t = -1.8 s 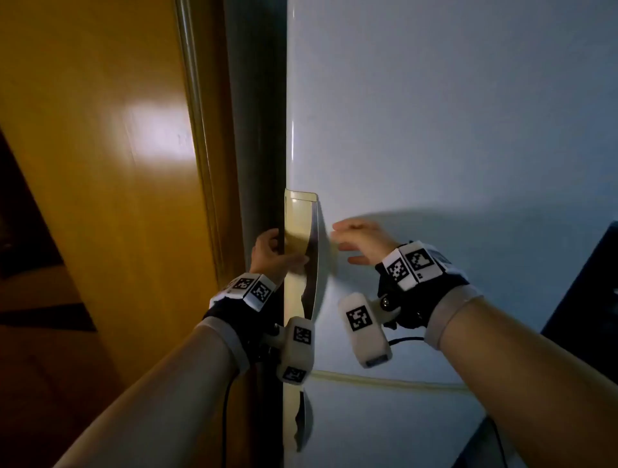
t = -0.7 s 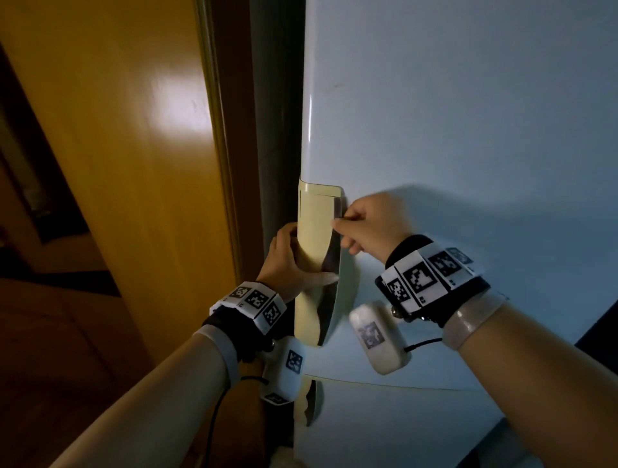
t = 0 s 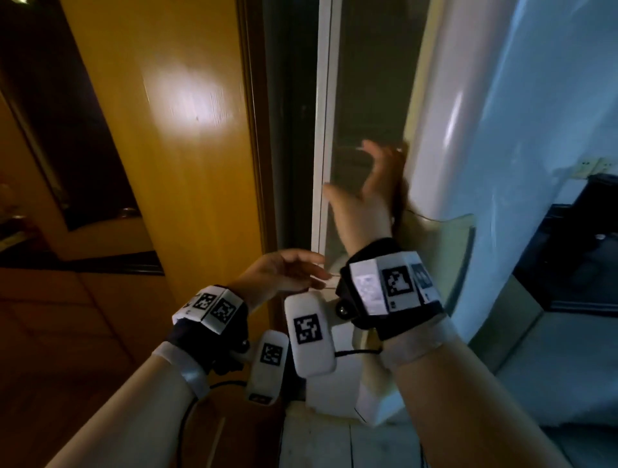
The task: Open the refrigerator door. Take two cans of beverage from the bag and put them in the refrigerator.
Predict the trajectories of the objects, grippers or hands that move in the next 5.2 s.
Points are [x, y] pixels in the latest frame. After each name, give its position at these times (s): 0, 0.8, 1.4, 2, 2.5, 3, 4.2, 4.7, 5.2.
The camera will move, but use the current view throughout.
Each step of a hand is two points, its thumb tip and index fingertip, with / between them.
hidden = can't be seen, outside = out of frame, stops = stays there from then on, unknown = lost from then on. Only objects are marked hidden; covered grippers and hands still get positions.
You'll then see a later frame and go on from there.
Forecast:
white refrigerator door: [502, 164] outside outside stops
left hand: [300, 287]/[320, 270] [345, 294]/[365, 283] [406, 467]/[432, 442] unknown
right hand: [325, 180]/[364, 133] [606, 260]/outside [488, 397]/[456, 366] unknown

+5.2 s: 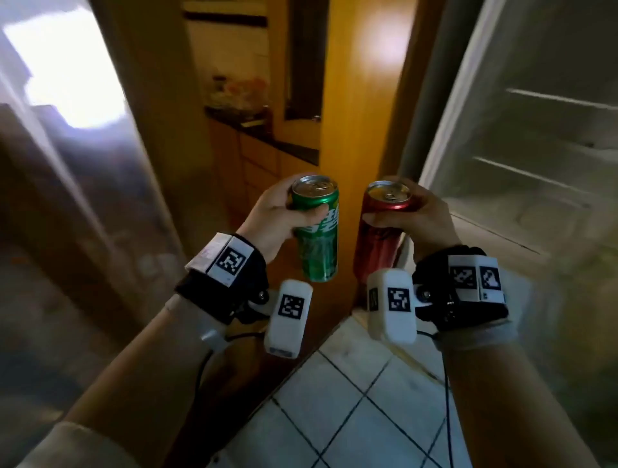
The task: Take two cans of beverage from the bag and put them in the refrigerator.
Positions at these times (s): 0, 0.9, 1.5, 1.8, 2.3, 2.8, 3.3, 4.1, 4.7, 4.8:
green Sprite can: [316, 229] [546, 30] [572, 20] [561, 29] [555, 41] [546, 44] [543, 38] [531, 38] hidden hidden
red Coca-Cola can: [380, 232] [598, 61] [614, 45] [591, 56] [580, 65] [569, 68] [563, 64] [561, 71] [561, 71] hidden
left hand: [327, 214]/[324, 183] [566, 18]/outside [600, 2]/outside [580, 18]/[577, 10] [575, 29]/[565, 22] [557, 49]/[551, 43] [547, 48]/[548, 49] [520, 70]/[528, 63] [401, 169]/[405, 166] [370, 181]/[372, 178]
right hand: [362, 223]/[375, 183] [582, 29]/[615, 2] [614, 20]/outside [591, 26]/[602, 18] [583, 33]/[586, 33] [582, 38]/[595, 38] [570, 43]/[573, 40] [544, 72]/[545, 67] [433, 168]/[432, 168] [402, 179]/[402, 179]

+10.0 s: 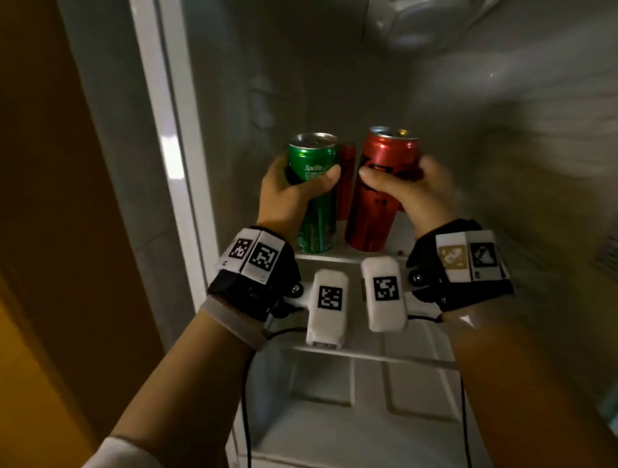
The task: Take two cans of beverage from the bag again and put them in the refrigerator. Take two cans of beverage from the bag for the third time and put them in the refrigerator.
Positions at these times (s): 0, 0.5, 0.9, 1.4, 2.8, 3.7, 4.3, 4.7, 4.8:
red Coca-Cola can: [380, 190] [353, 195] [349, 193] [338, 189] hidden hidden hidden hidden hidden
left hand: [339, 175]/[326, 157] [345, 176]/[333, 161] [328, 205]/[298, 183] [313, 195]/[300, 177] unknown
right hand: [358, 172]/[380, 156] [338, 181]/[349, 164] [342, 205]/[355, 184] [335, 199]/[357, 179] outside unknown

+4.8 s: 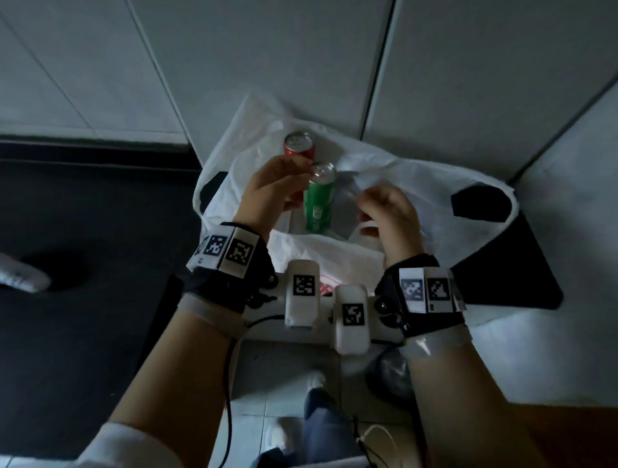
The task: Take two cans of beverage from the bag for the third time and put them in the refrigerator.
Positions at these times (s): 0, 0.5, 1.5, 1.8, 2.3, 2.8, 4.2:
red Coca-Cola can: [299, 150] [296, 159] [535, 314] hidden hidden hidden hidden
green Sprite can: [320, 198] [317, 193] outside hidden hidden hidden hidden
left hand: [309, 178]/[312, 166] [309, 173]/[291, 151] [574, 369]/[587, 280] unknown
right hand: [355, 198]/[361, 196] [313, 214]/[316, 184] outside unknown

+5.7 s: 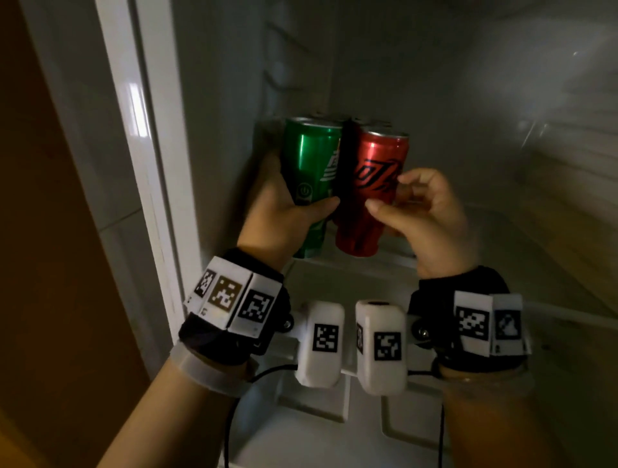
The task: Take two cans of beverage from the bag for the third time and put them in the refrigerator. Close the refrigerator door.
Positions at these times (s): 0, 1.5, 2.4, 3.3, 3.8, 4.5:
red Coca-Cola can: [372, 193] [359, 186] [384, 232] hidden hidden hidden
green Sprite can: [310, 183] [312, 172] [324, 224] hidden hidden hidden
left hand: [333, 199]/[296, 151] [332, 186]/[296, 163] [430, 374]/[454, 365] unknown
right hand: [368, 200]/[398, 179] [342, 209]/[364, 174] [590, 413]/[603, 403] unknown

